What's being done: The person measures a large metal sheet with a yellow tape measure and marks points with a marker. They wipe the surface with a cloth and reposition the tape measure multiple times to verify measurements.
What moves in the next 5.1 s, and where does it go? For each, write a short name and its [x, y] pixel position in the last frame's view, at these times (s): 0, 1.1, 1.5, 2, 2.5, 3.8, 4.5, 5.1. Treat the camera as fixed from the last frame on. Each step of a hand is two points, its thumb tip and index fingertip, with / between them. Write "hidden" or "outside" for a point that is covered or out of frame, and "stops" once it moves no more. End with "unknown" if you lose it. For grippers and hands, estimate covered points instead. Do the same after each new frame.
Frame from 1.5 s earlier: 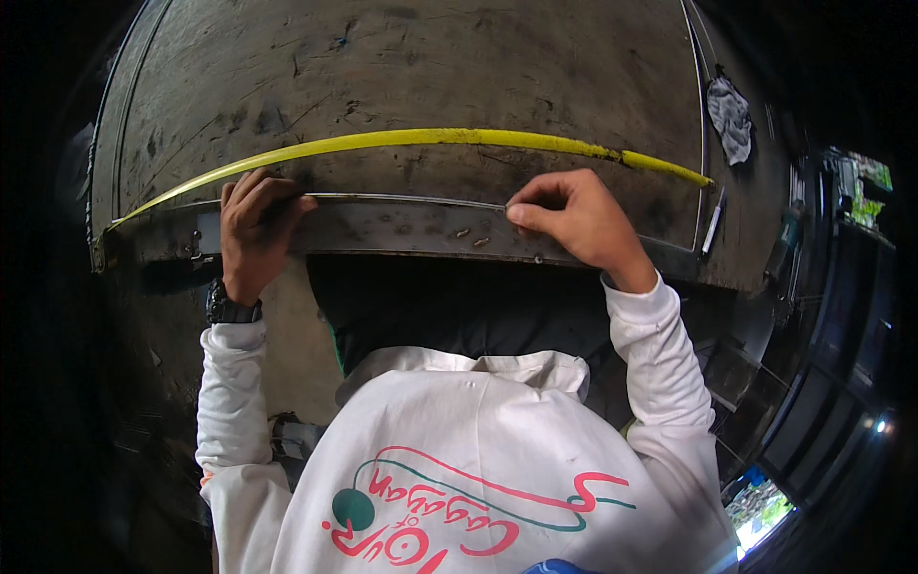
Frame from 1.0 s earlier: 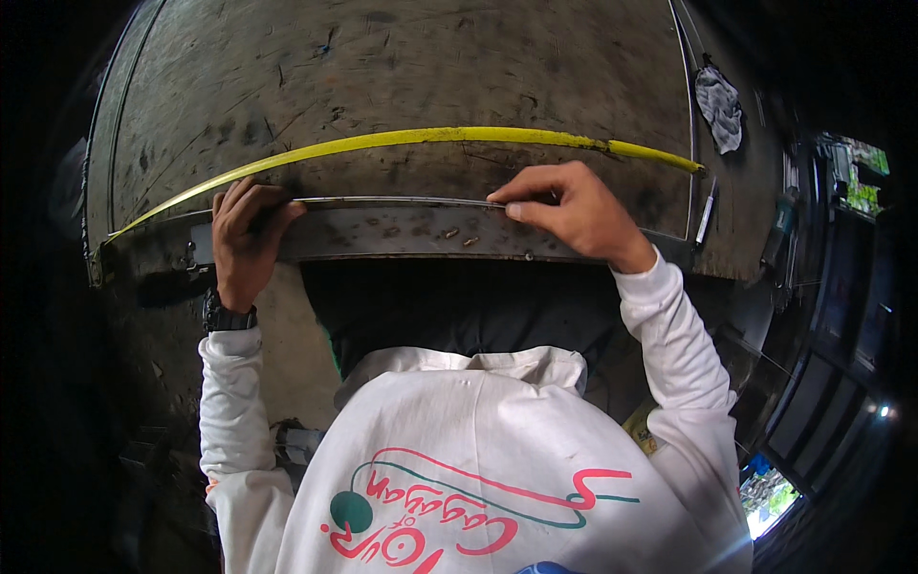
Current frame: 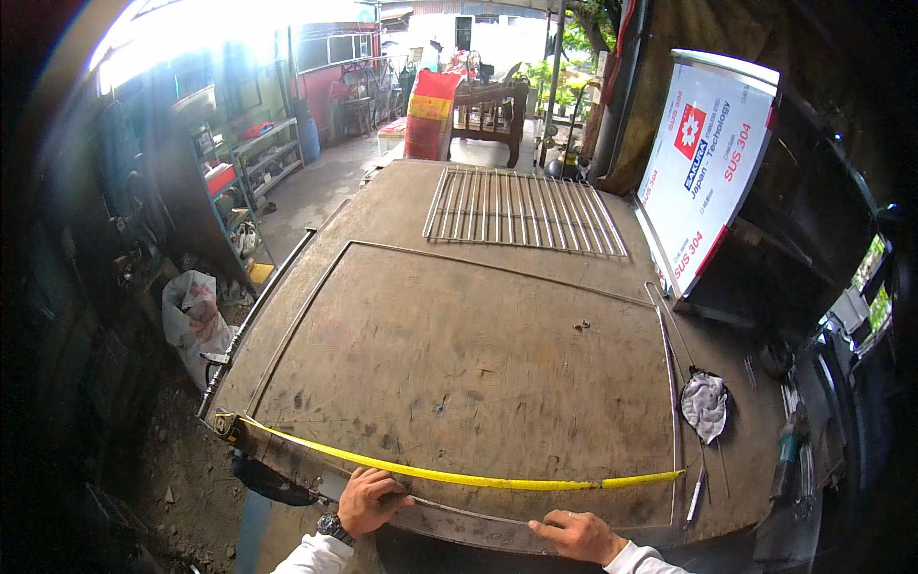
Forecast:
left hand: [413, 503]/[401, 494] [396, 495]/[389, 487] [390, 493]/[380, 484] [390, 491]/[380, 484] [393, 494]/[384, 487] [390, 493]/[381, 485] [396, 492]/[384, 484] [398, 494]/[388, 486]
right hand: [551, 532]/[526, 521] [552, 532]/[512, 520] [640, 538]/[621, 533] [561, 524]/[568, 524] outside [569, 536]/[563, 525] [538, 521]/[569, 529] [549, 519]/[573, 527]

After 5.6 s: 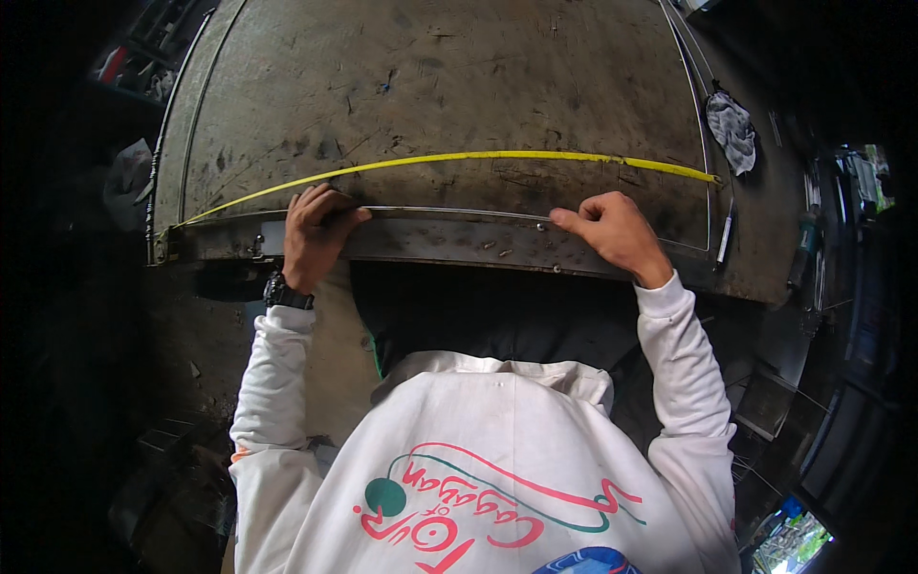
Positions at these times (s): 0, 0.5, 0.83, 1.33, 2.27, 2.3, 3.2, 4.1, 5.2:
yellow tape measure: [459, 155] [459, 155] [455, 181] [424, 201] [417, 213] [416, 214] [534, 220] [562, 229] [485, 239]
white marker pen: [724, 235] [724, 235] [724, 235] [724, 235] [724, 235] [724, 235] [724, 235] [724, 235] [747, 240]
left hand: [365, 215]/[352, 211] [331, 205]/[328, 187] [243, 218]/[236, 199] [212, 214]/[205, 214] [335, 216]/[320, 206] [334, 215]/[319, 206] [301, 219]/[293, 212] [278, 218]/[270, 210] [290, 227]/[283, 212]
right hand: [553, 217]/[591, 238] [660, 178]/[659, 160] [660, 205]/[661, 195] [652, 232]/[658, 231] [671, 235]/[678, 235] [671, 235]/[677, 235] [710, 249]/[716, 241] [704, 245]/[705, 241] [734, 246]/[732, 247]

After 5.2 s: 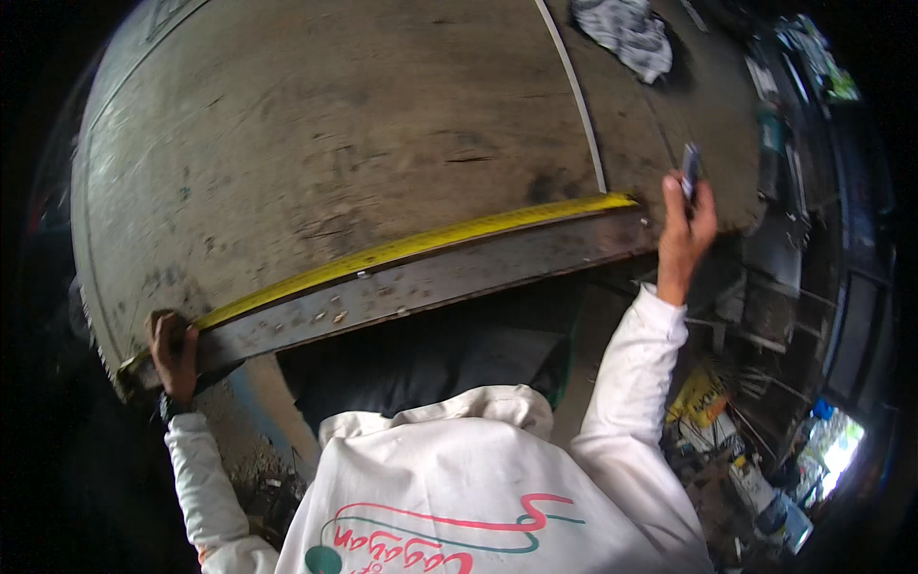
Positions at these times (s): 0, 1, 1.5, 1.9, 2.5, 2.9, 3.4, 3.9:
yellow tape measure: [380, 255] [101, 372] [182, 364] [233, 337] [252, 371] [255, 356] [247, 310] [258, 309]
white marker pen: [690, 172] [158, 355] [263, 352] [378, 345] [567, 325] [652, 281] [677, 181] [693, 190]
right hand: [676, 180]/[675, 180] [173, 363]/[162, 328] [374, 324]/[386, 283] [581, 313]/[589, 269] [562, 343]/[587, 305] [629, 297]/[653, 258] [660, 199]/[681, 173] [668, 197]/[686, 181]

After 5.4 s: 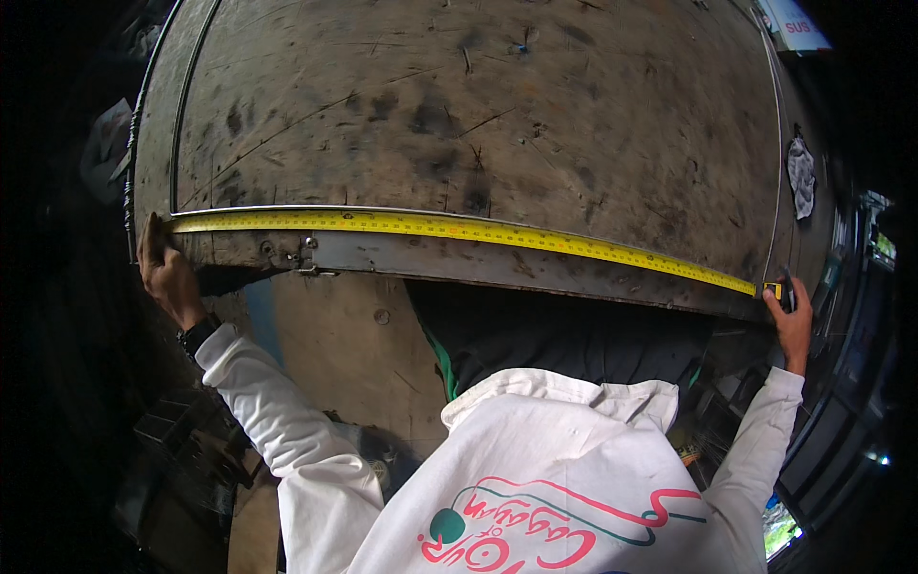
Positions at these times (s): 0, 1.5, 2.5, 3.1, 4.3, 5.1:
yellow tape measure: [473, 231] [416, 208] [505, 236] [512, 239] [564, 237] [491, 217]
white marker pen: [789, 288] [789, 294] [776, 289] [779, 292] [768, 273] [778, 266]
left hand: [161, 242]/[152, 214] [185, 230]/[174, 200] [176, 232]/[171, 204] [177, 222]/[170, 203] [226, 212]/[221, 208] [230, 211]/[230, 211]
right hand: [768, 291]/[780, 282] [767, 299]/[787, 285] [760, 292]/[774, 284] [760, 295]/[769, 285] [751, 272]/[763, 261] [766, 272]/[776, 259]

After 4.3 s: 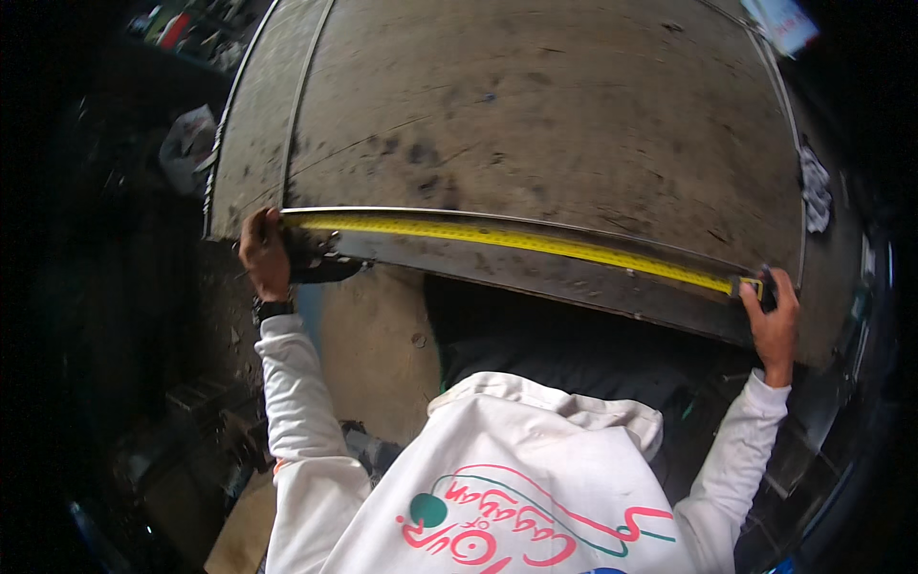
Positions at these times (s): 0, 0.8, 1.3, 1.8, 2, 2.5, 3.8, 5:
yellow tape measure: [516, 240] [468, 229] [446, 227] [457, 239] [457, 240] [611, 247] [582, 107] [646, 238]
white marker pen: [769, 284] [793, 285] hidden hidden hidden hidden [758, 269] [800, 287]
rectangular metal rod frame: [552, 224] [552, 224] [552, 224] [552, 224] [552, 224] [552, 224] [514, 206] [510, 221]
left hand: [272, 211]/[269, 209] [274, 210]/[275, 211] [281, 207]/[281, 208] [270, 218]/[271, 211] [278, 207]/[281, 200] [492, 180]/[484, 143] [474, 261]/[471, 208] [378, 220]/[393, 184]
right hand: [747, 284]/[763, 272] [778, 292]/[792, 279] [748, 287]/[770, 271] [754, 302]/[768, 298] [751, 324]/[760, 313] [693, 333]/[702, 303] [753, 270]/[760, 264] [779, 285]/[780, 286]

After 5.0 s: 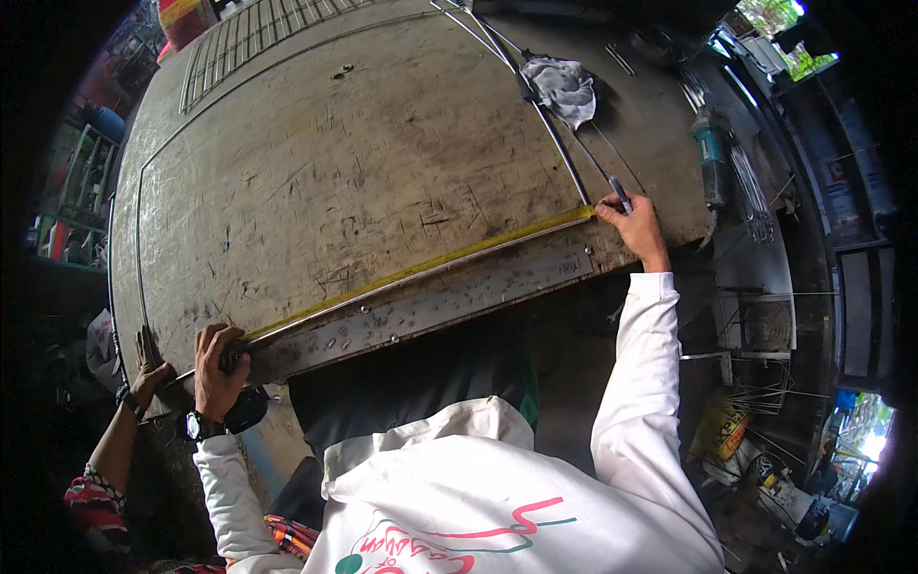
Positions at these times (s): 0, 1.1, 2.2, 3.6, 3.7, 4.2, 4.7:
yellow tape measure: [409, 270] [428, 265] [382, 284] [404, 285] [398, 287] [394, 288] [308, 321]
white marker pen: [620, 194] [624, 197] [643, 190] [658, 191] [656, 190] [648, 181] [649, 182]
left hand: [239, 361]/[235, 333] [243, 345]/[241, 340] [263, 364]/[242, 326] [293, 346]/[280, 323] [292, 352]/[276, 327] [262, 379]/[251, 348] [149, 407]/[144, 387]
right hand: [594, 208]/[601, 207] [603, 204]/[605, 200] [625, 193]/[625, 191] [636, 195]/[635, 193] [637, 196]/[636, 194] [633, 185]/[633, 184] [635, 188]/[637, 186]

